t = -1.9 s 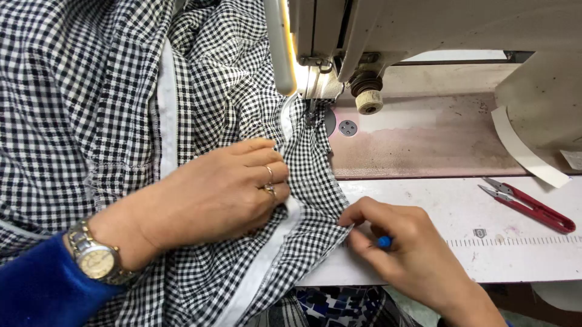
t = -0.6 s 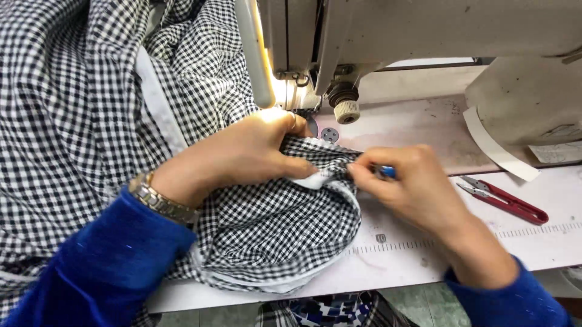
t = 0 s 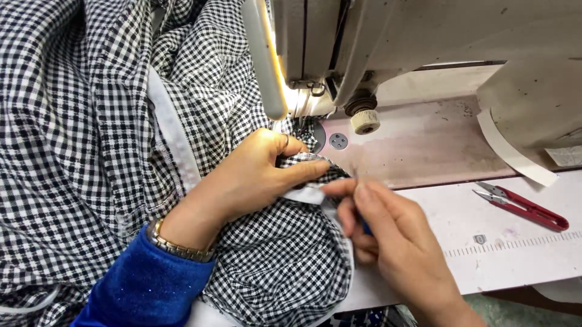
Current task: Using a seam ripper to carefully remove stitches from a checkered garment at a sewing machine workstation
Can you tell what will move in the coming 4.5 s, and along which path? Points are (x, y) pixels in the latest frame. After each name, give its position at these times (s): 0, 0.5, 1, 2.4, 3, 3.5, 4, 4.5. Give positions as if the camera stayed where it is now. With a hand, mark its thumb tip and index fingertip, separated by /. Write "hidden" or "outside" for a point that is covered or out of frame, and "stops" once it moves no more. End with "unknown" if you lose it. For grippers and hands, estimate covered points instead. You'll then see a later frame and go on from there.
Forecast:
blue seam ripper: (365, 221) (363, 182) (334, 181) (331, 174) (456, 170) (374, 192) (439, 201) (408, 226)
black-and-white checkered garment: (182, 163) (179, 167) (182, 173) (185, 176) (184, 172) (184, 173) (185, 173) (191, 172)
left hand: (329, 167)/(306, 185) (314, 152)/(286, 176) (316, 154)/(285, 179) (316, 150)/(285, 181) (315, 152)/(277, 176) (318, 152)/(291, 189) (315, 151)/(277, 179) (319, 150)/(280, 180)
right hand: (357, 190)/(319, 192) (349, 176)/(337, 174) (316, 180)/(314, 177) (314, 179)/(313, 178) (428, 164)/(436, 164) (347, 192)/(352, 192) (406, 199)/(412, 202) (369, 229)/(381, 228)

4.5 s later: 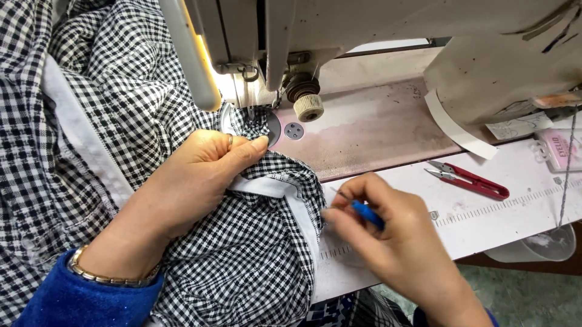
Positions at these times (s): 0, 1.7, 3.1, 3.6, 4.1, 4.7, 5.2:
blue seam ripper: (365, 212) outside (362, 176) (360, 196) (355, 204) (324, 218) (348, 210)
black-and-white checkered garment: (114, 177) (236, 188) (109, 179) (113, 181) (106, 182) (89, 174) (85, 178)
left hand: (268, 141)/(226, 176) (229, 152)/(230, 168) (271, 189)/(262, 131) (267, 202)/(230, 161) (280, 196)/(291, 155) (266, 198)/(260, 204) (255, 193)/(252, 206)
right hand: (327, 219)/(339, 217) outside (331, 173)/(331, 179) (334, 195)/(337, 207) (327, 201)/(329, 217) (276, 228)/(290, 227) (289, 212)/(295, 214)

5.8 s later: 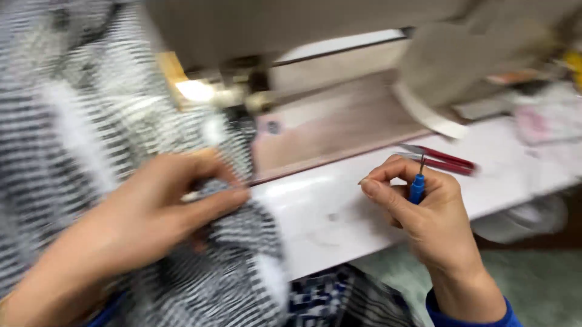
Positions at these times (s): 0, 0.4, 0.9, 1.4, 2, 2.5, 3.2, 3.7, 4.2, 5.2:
blue seam ripper: (417, 187) outside (314, 215) (308, 213) (291, 240) (292, 167) (288, 200) (285, 228) stops
black-and-white checkered garment: (114, 182) (205, 181) (106, 191) (105, 189) (96, 184) (107, 184) (101, 182) (102, 183) (102, 183) (107, 183)
left hand: (247, 194)/(241, 208) (250, 192)/(252, 202) (258, 197)/(256, 195) (260, 190)/(251, 199) (241, 179)/(235, 193) (236, 185)/(234, 176) (222, 177)/(230, 184) (220, 183)/(230, 184) (219, 184)/(229, 184) (225, 184)/(230, 183)
right hand: (366, 185)/(372, 189) (549, 190)/(556, 178) (268, 234)/(281, 226) (259, 241)/(280, 220) (256, 267)/(258, 254) (266, 176)/(265, 179) (254, 203)/(240, 172) (252, 206)/(241, 174) (253, 207)/(240, 177) (253, 209)/(245, 177)

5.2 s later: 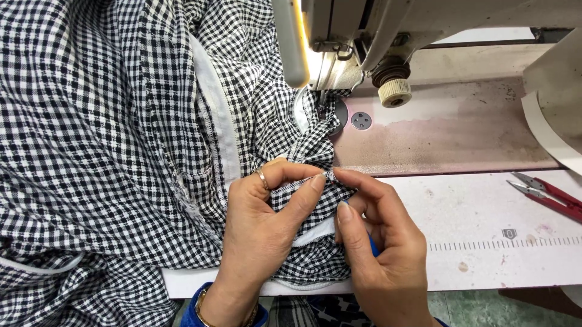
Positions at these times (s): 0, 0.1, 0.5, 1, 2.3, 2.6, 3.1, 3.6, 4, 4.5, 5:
blue seam ripper: (372, 243) (372, 244) (345, 203) hidden hidden hidden (403, 253) (400, 253) stops
left hand: (322, 179)/(324, 178) (323, 179)/(325, 178) (326, 181)/(329, 179) (325, 182)/(330, 179) (332, 186)/(335, 183) (331, 182)/(333, 180) (339, 193)/(341, 184) (339, 191)/(342, 182) (337, 192)/(343, 181) (334, 194)/(332, 189) (332, 196)/(334, 200)
right hand: (343, 211)/(339, 174) (341, 211)/(339, 173) (350, 205)/(339, 174) (348, 206)/(341, 170) (349, 205)/(343, 180) (360, 193)/(345, 176) (366, 213)/(351, 180) (364, 213)/(350, 179) (362, 215)/(351, 181) (361, 215)/(351, 181) (361, 218)/(348, 185)

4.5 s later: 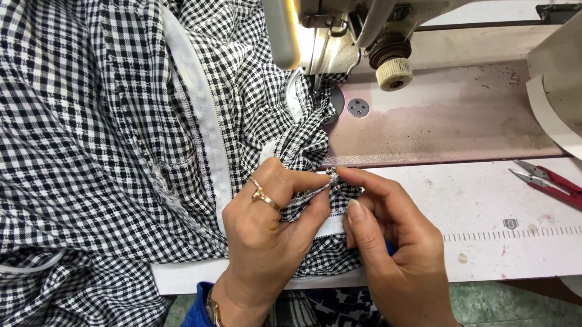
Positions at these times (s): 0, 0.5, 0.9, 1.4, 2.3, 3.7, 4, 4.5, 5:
blue seam ripper: (389, 247) (390, 248) (393, 249) (395, 248) (396, 248) (396, 248) (401, 252) stops
left hand: (324, 186)/(321, 181) (322, 187)/(324, 192) (322, 189)/(322, 193) (324, 187)/(326, 192) (323, 187)/(320, 196) (327, 189)/(326, 201) (326, 192)/(325, 200) (326, 192)/(325, 204) (323, 189)/(322, 205)
right hand: (353, 208)/(342, 172) (352, 210)/(340, 176) (354, 209)/(341, 175) (354, 210)/(341, 178) (357, 213)/(340, 177) (361, 216)/(344, 184) (362, 220)/(344, 186) stops

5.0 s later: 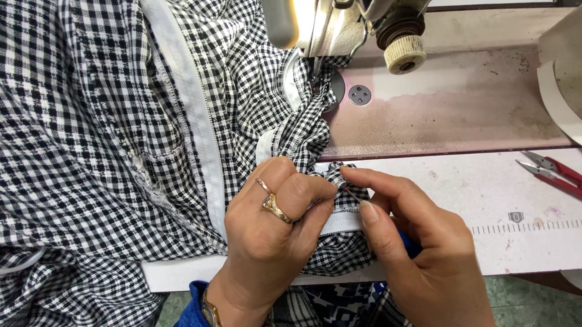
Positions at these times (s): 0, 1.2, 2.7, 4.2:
blue seam ripper: (407, 243) (400, 241) (391, 233) (388, 238)
black-and-white checkered garment: (194, 137) (193, 138) (193, 137) (173, 136)
left hand: (326, 178)/(325, 194) (324, 175)/(322, 195) (331, 179)/(331, 179) (313, 170)/(322, 184)
right hand: (367, 211)/(346, 178) (363, 209)/(345, 177) (357, 197)/(340, 170) (353, 209)/(338, 172)

